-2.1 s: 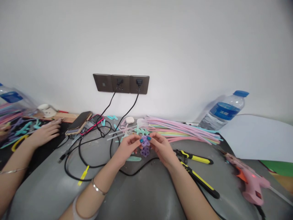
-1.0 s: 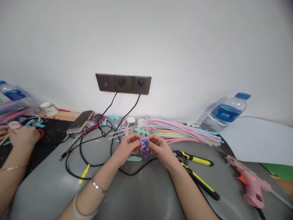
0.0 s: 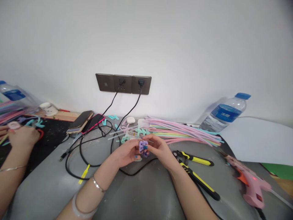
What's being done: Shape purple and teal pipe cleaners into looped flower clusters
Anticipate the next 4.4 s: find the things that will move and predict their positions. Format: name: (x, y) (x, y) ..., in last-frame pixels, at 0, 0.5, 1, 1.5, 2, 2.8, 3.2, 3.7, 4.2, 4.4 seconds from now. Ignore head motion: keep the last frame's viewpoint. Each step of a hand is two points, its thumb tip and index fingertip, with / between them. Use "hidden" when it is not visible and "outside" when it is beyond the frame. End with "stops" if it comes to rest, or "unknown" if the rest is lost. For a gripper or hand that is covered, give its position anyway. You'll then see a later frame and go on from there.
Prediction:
purple looped pipe cleaner flower: (143, 146) (146, 143) (146, 140) (145, 141) (143, 142) (148, 149) (145, 142) (144, 141) (145, 142) (144, 143)
left hand: (146, 143)/(145, 145) (143, 142)/(145, 140) (144, 144)/(146, 140) (144, 144)/(144, 143) (143, 144)/(143, 145) (149, 152)/(147, 153) (148, 144)/(147, 144) (144, 143)/(138, 144) (143, 142)/(144, 140) (143, 141)/(141, 137)
right hand: (143, 145)/(143, 141) (147, 143)/(147, 141) (148, 140)/(148, 140) (147, 141)/(146, 139) (147, 139)/(145, 139) (148, 143)/(147, 146) (149, 140)/(147, 142) (145, 143)/(143, 143) (145, 140)/(144, 143) (145, 142)/(142, 147)

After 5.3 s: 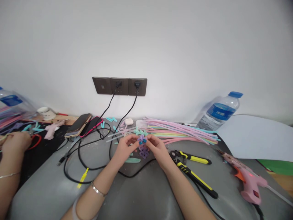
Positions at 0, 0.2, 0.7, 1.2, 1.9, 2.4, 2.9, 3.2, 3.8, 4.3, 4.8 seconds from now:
left hand: (142, 142)/(141, 140) (140, 141)/(139, 139) (142, 144)/(142, 143) (140, 143)/(143, 138) (142, 142)/(141, 145) (142, 142)/(142, 144) (144, 143)/(144, 145) (145, 144)/(145, 145) (139, 138)/(139, 141) (142, 142)/(141, 144) (142, 143)/(141, 146)

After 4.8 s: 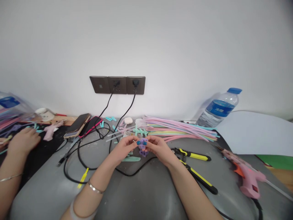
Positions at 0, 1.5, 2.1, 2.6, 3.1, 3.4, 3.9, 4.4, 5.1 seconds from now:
left hand: (141, 142)/(140, 145) (141, 142)/(140, 142) (138, 139)/(137, 140) (139, 144)/(140, 142) (138, 148)/(140, 146) (138, 146)/(140, 145) (138, 143)/(138, 144) (137, 141)/(136, 141) (140, 140)/(140, 139)

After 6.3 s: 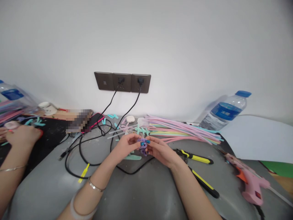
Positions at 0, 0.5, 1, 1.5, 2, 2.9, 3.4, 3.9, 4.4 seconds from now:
left hand: (145, 143)/(144, 142) (142, 141)/(141, 142) (144, 139)/(142, 136) (144, 140)/(142, 139) (146, 144)/(145, 144) (146, 139)/(144, 140) (147, 145)/(148, 144) stops

